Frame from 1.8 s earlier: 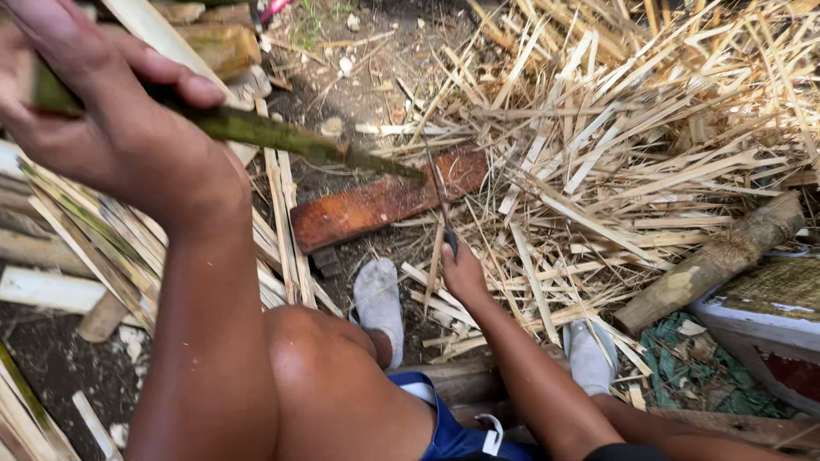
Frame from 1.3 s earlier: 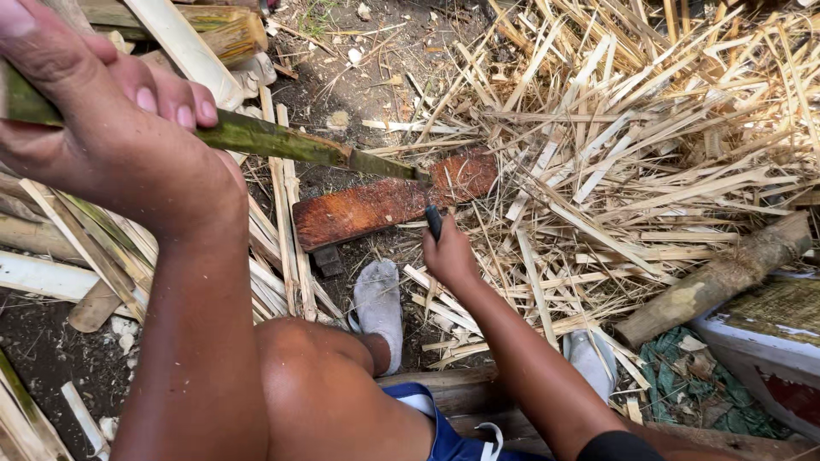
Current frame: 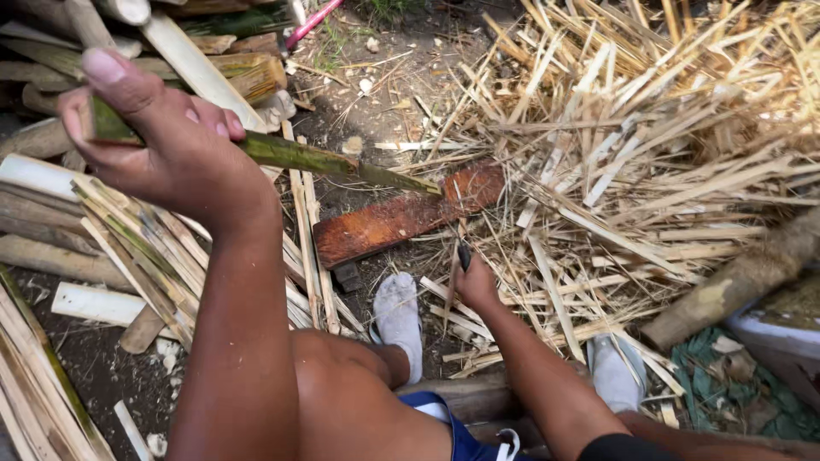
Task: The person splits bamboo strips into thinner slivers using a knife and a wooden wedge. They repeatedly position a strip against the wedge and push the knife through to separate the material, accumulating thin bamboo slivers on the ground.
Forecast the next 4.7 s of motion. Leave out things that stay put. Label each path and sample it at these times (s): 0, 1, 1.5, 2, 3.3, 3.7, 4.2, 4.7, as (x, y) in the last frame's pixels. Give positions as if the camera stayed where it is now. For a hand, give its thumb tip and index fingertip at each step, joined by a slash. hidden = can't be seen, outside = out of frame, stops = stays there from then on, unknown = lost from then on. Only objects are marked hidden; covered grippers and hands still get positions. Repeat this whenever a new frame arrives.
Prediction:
long green-skinned bamboo strip: (266, 150) (415, 88) (363, 120) (342, 153) (305, 137) (319, 146) (307, 141) (300, 143)
long knife with black and blue handle: (459, 220) (538, 227) (500, 248) (440, 210) (459, 214) (422, 175) (401, 179) (448, 209)
left hand: (97, 73)/(145, 98) (434, 100)/(451, 108) (288, 37)/(336, 62) (270, 85)/(297, 132) (259, 71)/(265, 103) (284, 66)/(291, 116) (283, 76)/(292, 128) (255, 72)/(269, 122)
right hand: (457, 263)/(471, 257) (534, 286)/(544, 288) (501, 284)/(513, 278) (443, 255)/(455, 252) (467, 264)/(478, 264) (443, 257)/(450, 259) (432, 256)/(442, 252) (453, 254)/(465, 253)

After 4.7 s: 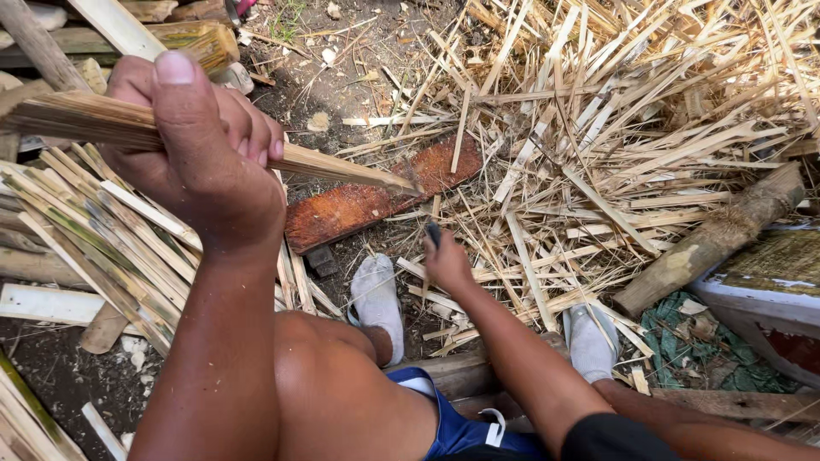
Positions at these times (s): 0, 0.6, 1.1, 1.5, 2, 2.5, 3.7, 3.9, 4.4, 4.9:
long green-skinned bamboo strip: (237, 147) (263, 159) (259, 176) (246, 168) (231, 185) (227, 180) (231, 179) (225, 179) (223, 166) (216, 154)
long knife with black and blue handle: (420, 199) (336, 214) (394, 200) (344, 207) (368, 169) (406, 202) (367, 198) (406, 201) (406, 199) (385, 187)
left hand: (170, 66)/(197, 124) (87, 111)/(158, 140) (63, 143)/(128, 163) (53, 153)/(146, 193) (16, 149)/(97, 181) outside/(90, 178) (7, 178)/(95, 190) outside/(78, 186) (38, 145)/(84, 203) (99, 157)/(99, 204)
right hand: (427, 245)/(439, 243) (381, 265)/(390, 244) (406, 248)/(413, 238) (386, 245)/(399, 230) (394, 247)/(409, 239) (414, 243)/(422, 237) (388, 251)/(398, 234) (412, 241)/(422, 234) (409, 242)/(419, 238) (402, 238)/(411, 229)

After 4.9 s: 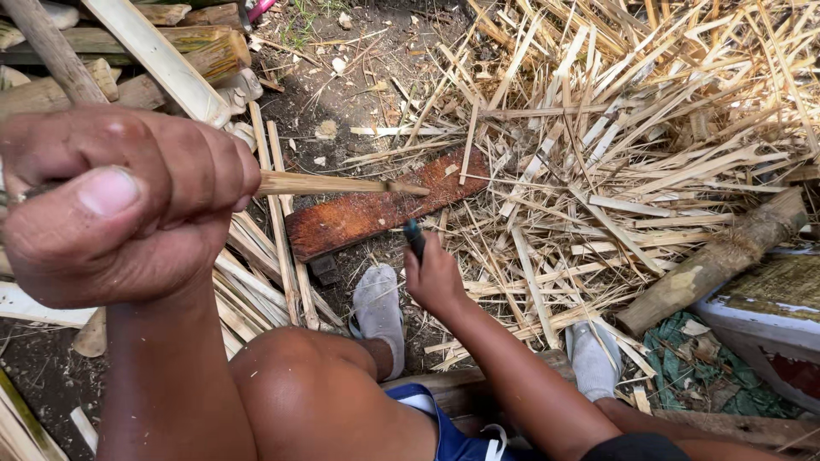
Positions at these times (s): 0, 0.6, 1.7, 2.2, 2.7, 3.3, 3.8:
long green-skinned bamboo strip: (243, 182) (238, 203) (250, 183) (245, 178) (226, 189) (246, 187) (238, 191)
long knife with black and blue handle: (397, 199) (446, 238) (430, 215) (390, 177) (388, 216) (353, 202) (406, 193)
left hand: (131, 189)/(126, 231) (46, 161)/(108, 209) (90, 136)/(214, 159) (88, 125)/(174, 144) (28, 127)/(121, 153) (52, 133)/(162, 169) (1, 155)/(115, 180)
right hand: (412, 250)/(421, 242) (456, 297)/(470, 291) (440, 264)/(451, 259) (420, 273)/(427, 269) (418, 275)/(426, 256) (395, 269)/(404, 249) (412, 250)/(425, 236)

